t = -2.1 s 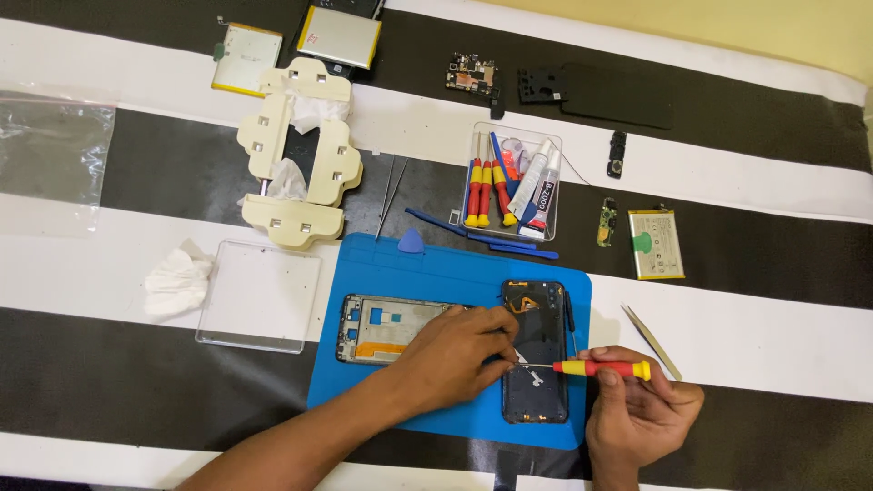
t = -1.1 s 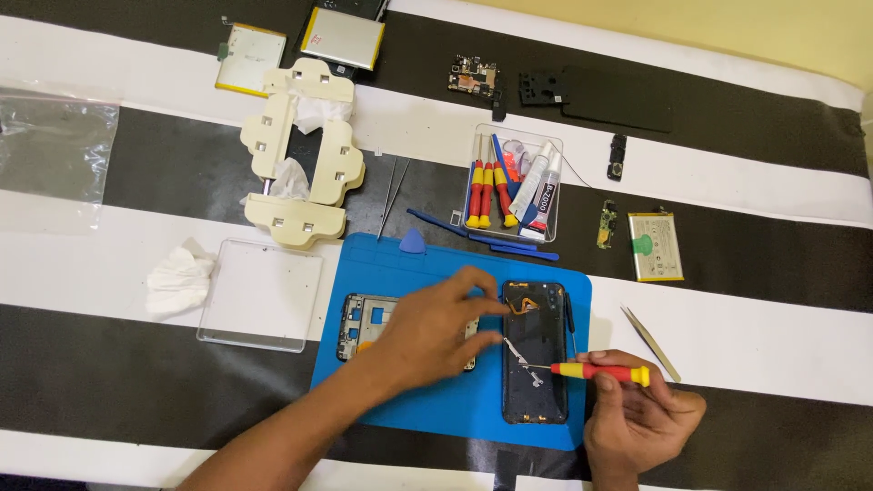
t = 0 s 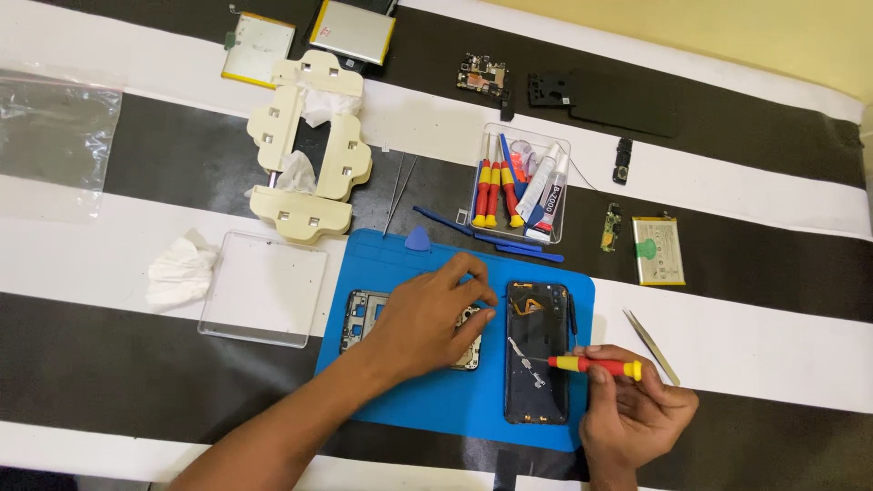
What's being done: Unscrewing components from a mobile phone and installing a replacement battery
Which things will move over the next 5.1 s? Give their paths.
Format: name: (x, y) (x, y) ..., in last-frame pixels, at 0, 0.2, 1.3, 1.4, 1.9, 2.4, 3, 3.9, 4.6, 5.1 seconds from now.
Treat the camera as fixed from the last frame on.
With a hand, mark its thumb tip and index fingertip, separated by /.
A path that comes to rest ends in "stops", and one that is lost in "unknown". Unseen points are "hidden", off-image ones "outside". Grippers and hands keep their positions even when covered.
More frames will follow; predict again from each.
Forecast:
red and yellow screwdriver: (591, 366) (575, 370) (544, 358) (544, 358) (542, 360) (544, 360) (576, 359) (541, 368) (521, 370) (506, 364)
left hand: (493, 313)/(492, 301) (486, 311)/(488, 299) (480, 324)/(489, 312) (482, 323)/(488, 311) (460, 355)/(474, 366) (459, 361)/(470, 371) (461, 395)/(457, 383) (444, 372)/(463, 371) (440, 371)/(459, 372) (433, 311)/(457, 309)
right hand: (597, 367)/(644, 380) (582, 373)/(626, 381) (554, 364)/(589, 359) (554, 365)/(588, 360) (554, 365)/(587, 357) (556, 367)/(591, 359) (591, 360)/(624, 348) (546, 373)/(588, 377) (521, 386)/(553, 363) (500, 393)/(518, 355)

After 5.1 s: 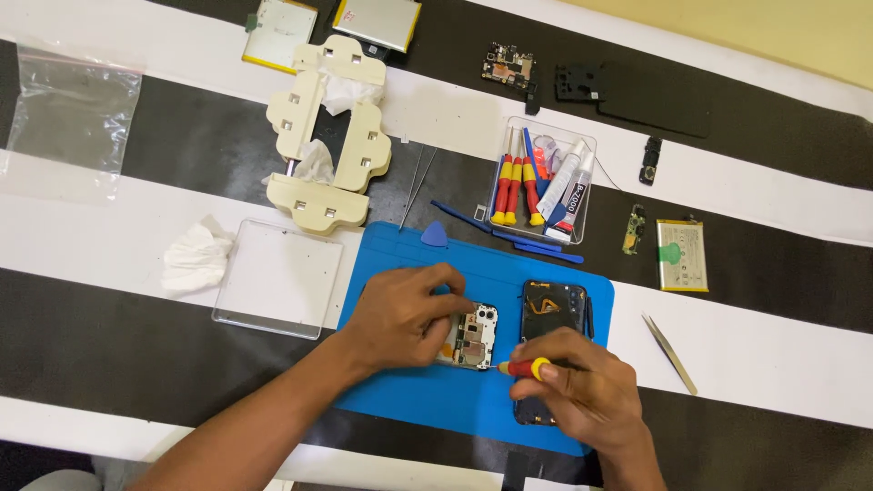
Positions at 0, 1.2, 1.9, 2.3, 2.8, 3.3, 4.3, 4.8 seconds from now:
red and yellow screwdriver: (522, 368) (523, 365) (527, 364) (522, 362) (531, 386) (521, 383) (530, 374) (522, 368)
right hand: (514, 397)/(537, 362) (534, 392)/(548, 366) (521, 384)/(554, 372) (513, 387)/(537, 363) (540, 391)/(541, 392) (522, 391)/(535, 381) (534, 383)/(546, 378) (515, 386)/(536, 367)

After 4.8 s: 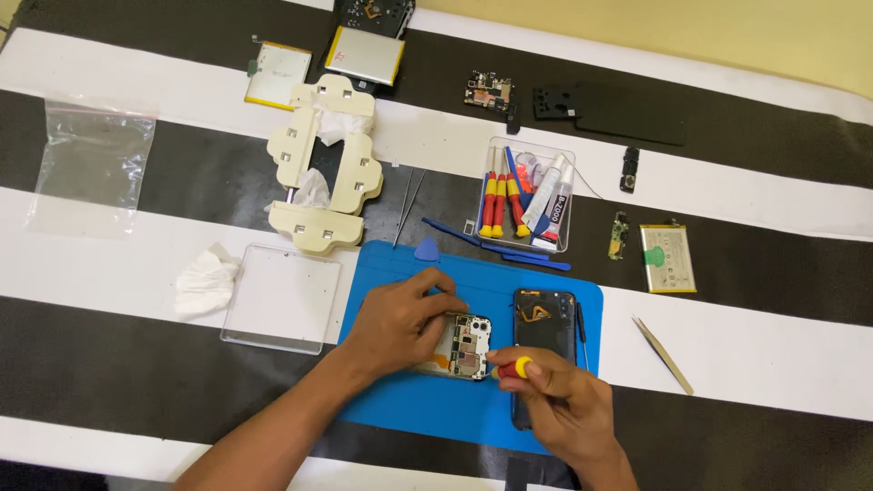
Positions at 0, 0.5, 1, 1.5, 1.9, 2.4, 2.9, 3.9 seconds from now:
red and yellow screwdriver: (511, 370) (515, 369) (644, 387) (641, 386) (639, 374) (638, 354) (625, 344) (624, 347)
opened phone chassis with orange ribbon cable: (423, 342) (421, 343) (423, 341) (423, 340) (420, 358) (450, 401) (450, 398) (447, 387)
left hand: (441, 311)/(464, 307) (444, 313)/(464, 307) (431, 342)/(440, 298) (422, 376)/(430, 308) (433, 391)/(410, 329) (438, 398)/(430, 349) (439, 365)/(438, 319) (434, 353)/(424, 317)
right hand: (507, 388)/(523, 367) (518, 379)/(519, 357) (655, 385)/(685, 366) (652, 383)/(681, 360) (649, 373)/(678, 349) (648, 353)/(677, 331) (636, 344)/(670, 333) (633, 343)/(668, 335)

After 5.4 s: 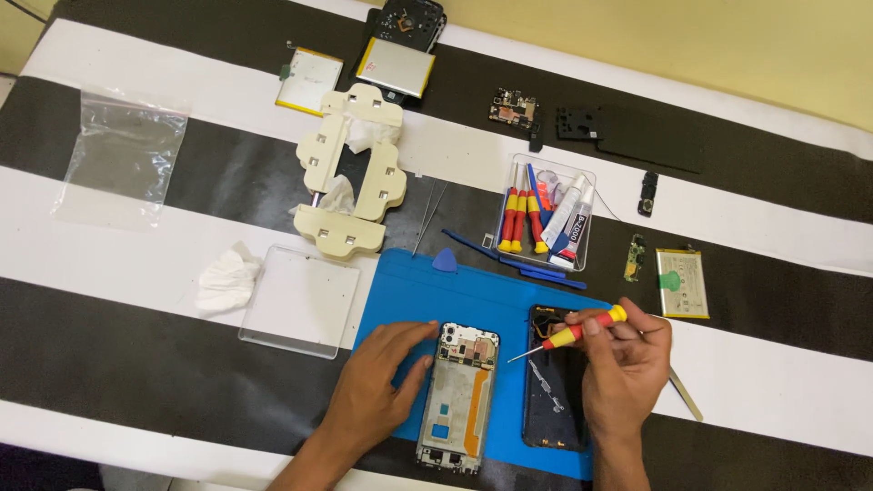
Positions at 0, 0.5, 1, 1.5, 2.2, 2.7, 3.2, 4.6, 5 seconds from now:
red and yellow screwdriver: (580, 330) (579, 337) (581, 339) (592, 342) (592, 339) (595, 336) (571, 356) (582, 341) (590, 340)
left hand: (429, 360)/(436, 323) (470, 384)/(482, 345) (505, 383)/(507, 368) (493, 373)/(493, 371) (460, 353)/(460, 355) (465, 353)/(474, 346) (472, 363)/(481, 350) stops
right hand: (592, 323)/(624, 306) (590, 329)/(619, 311) (593, 334)/(622, 311) (605, 336)/(641, 319) (605, 332)/(639, 314) (610, 330)/(641, 311) (580, 357)/(623, 351) (590, 340)/(630, 324) (599, 338)/(638, 323)

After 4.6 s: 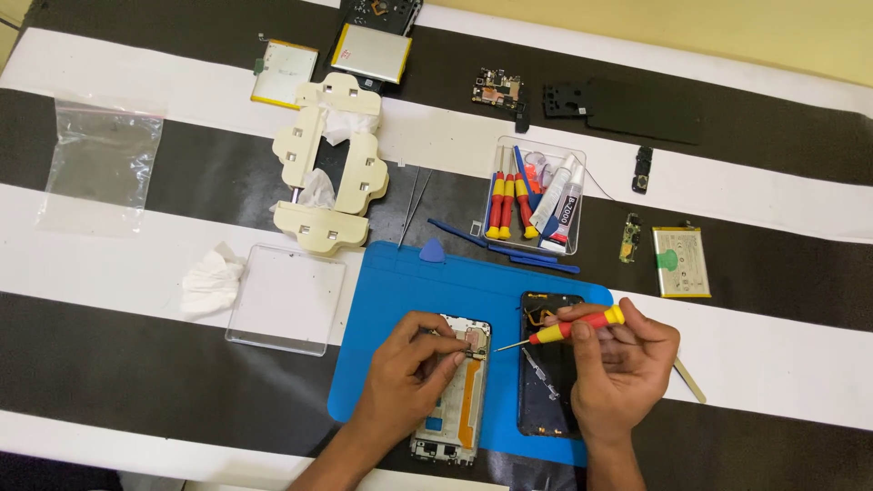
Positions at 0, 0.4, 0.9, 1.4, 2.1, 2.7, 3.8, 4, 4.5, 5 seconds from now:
red and yellow screwdriver: (572, 327) (580, 326) (582, 327) (555, 341) (550, 340) (549, 342) (569, 338) (559, 338) (515, 328) (533, 329)
left hand: (460, 356)/(467, 343) (459, 356)/(467, 347) (463, 357)/(469, 346) (464, 361)/(476, 348) (467, 363)/(475, 355) (466, 362)/(475, 356) (462, 355)/(471, 340) (445, 339)/(452, 335) (437, 334)/(443, 329) (439, 336)/(444, 328)
right hand: (581, 326)/(620, 308) (589, 324)/(629, 306) (593, 323)/(633, 308) (567, 342)/(606, 326) (560, 343)/(598, 333) (557, 346)/(597, 333) (575, 346)/(622, 330) (562, 346)/(604, 325) (515, 337)/(551, 312) (532, 339)/(576, 337)

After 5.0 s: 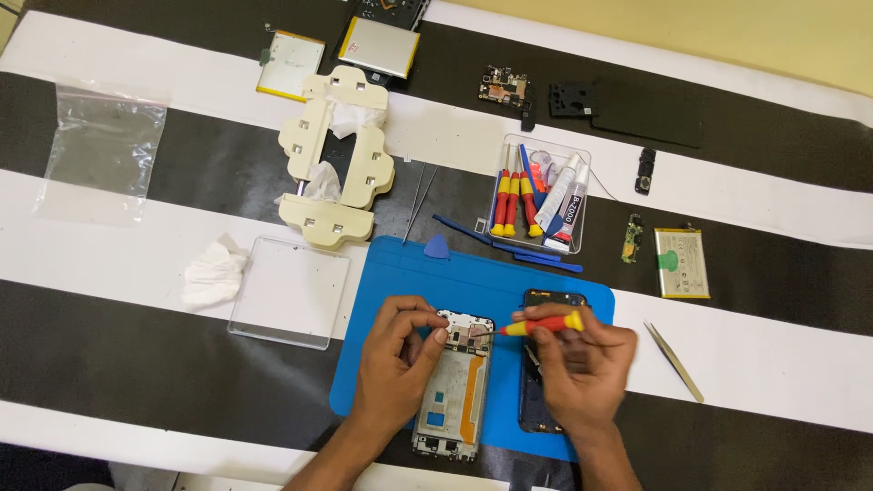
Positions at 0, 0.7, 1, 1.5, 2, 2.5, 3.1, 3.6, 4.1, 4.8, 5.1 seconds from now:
red and yellow screwdriver: (537, 326) (556, 329) (554, 330) (554, 330) (555, 331) (554, 330) (554, 332) (555, 332) (552, 339) (522, 350) (521, 353)
right hand: (536, 336)/(580, 333) (564, 335)/(593, 313) (562, 334)/(592, 314) (561, 332)/(590, 313) (563, 335)/(594, 315) (563, 334)/(592, 313) (563, 334)/(592, 316) (563, 336)/(596, 318) (556, 345)/(592, 332) (512, 370)/(537, 343) (516, 375)/(541, 347)

